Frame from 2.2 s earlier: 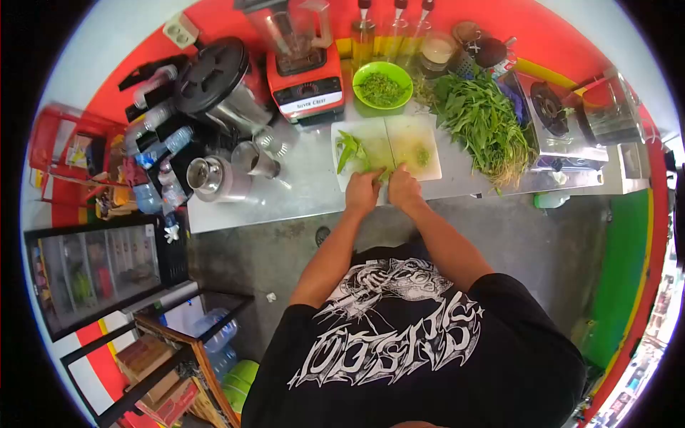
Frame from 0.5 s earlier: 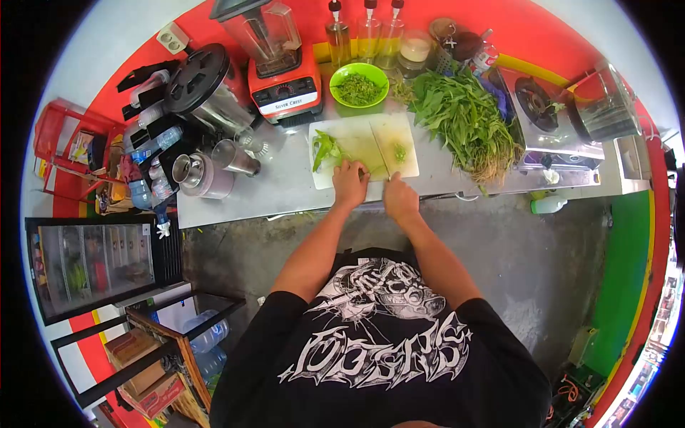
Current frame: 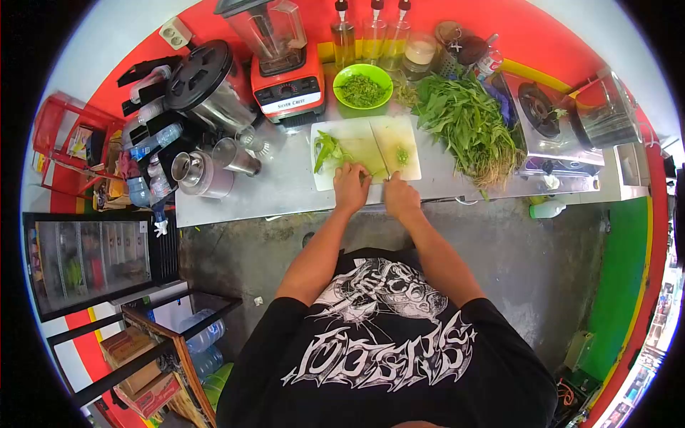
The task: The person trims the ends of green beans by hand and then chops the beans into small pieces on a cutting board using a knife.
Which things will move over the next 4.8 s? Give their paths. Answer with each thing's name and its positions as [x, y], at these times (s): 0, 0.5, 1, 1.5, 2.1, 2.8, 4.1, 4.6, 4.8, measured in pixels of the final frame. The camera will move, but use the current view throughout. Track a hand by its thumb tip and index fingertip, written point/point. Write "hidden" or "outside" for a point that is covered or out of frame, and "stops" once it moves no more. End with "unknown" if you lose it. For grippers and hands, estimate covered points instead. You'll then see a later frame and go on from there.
kitchen knife: [381, 153] [381, 155] [382, 159] [380, 160] [374, 152] [373, 157] [367, 153] [365, 153] [367, 158]
thin green vegetable stalk: [374, 173] [372, 175] [372, 176] [371, 178] [371, 175] [371, 179] [368, 176] [363, 179] [362, 181]
right hand: [385, 180]/[397, 181] [385, 181]/[396, 181] [384, 184]/[396, 184] [382, 188]/[393, 188] [378, 179]/[390, 179] [375, 185]/[386, 185] [372, 182]/[384, 181] [370, 179]/[382, 178] [372, 188]/[384, 186]

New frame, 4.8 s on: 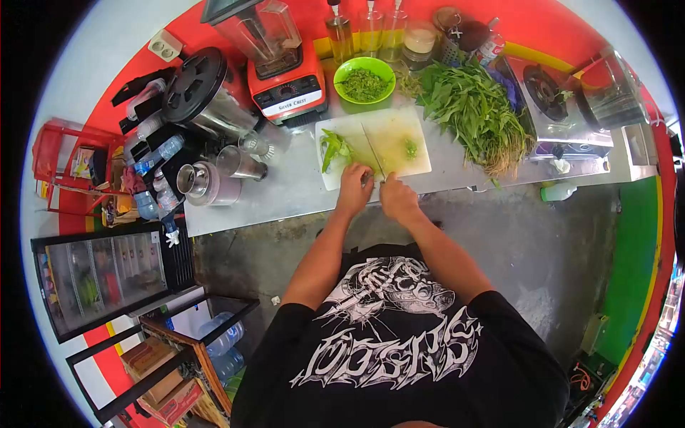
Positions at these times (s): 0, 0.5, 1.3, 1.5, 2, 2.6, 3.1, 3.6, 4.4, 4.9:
left hand: [372, 176]/[370, 171] [374, 174]/[370, 171] [373, 174]/[370, 171] [373, 174]/[370, 172] [371, 173]/[369, 171] [373, 172]/[370, 169] [372, 172]/[369, 169] [370, 172]/[367, 170] [351, 161]/[348, 145] [360, 165]/[359, 162]
right hand: [382, 184]/[394, 181] [387, 186]/[394, 177] [385, 184]/[391, 178] [385, 183]/[392, 176] [385, 191]/[392, 183] [383, 183]/[390, 177] [384, 186]/[390, 180] [387, 195]/[392, 181] [381, 184]/[390, 179] [400, 185]/[408, 180]

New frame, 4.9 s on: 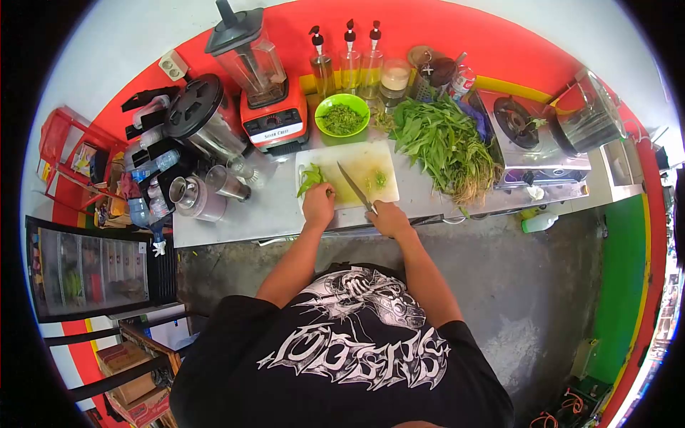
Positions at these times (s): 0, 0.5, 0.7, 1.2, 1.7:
small leafy green sprig: [330, 193] [324, 190] [320, 194] [325, 196] [346, 195]
left hand: [332, 192]/[332, 189] [329, 187]/[328, 184] [324, 190]/[324, 187] [333, 191]/[331, 188] [351, 193]/[349, 189]

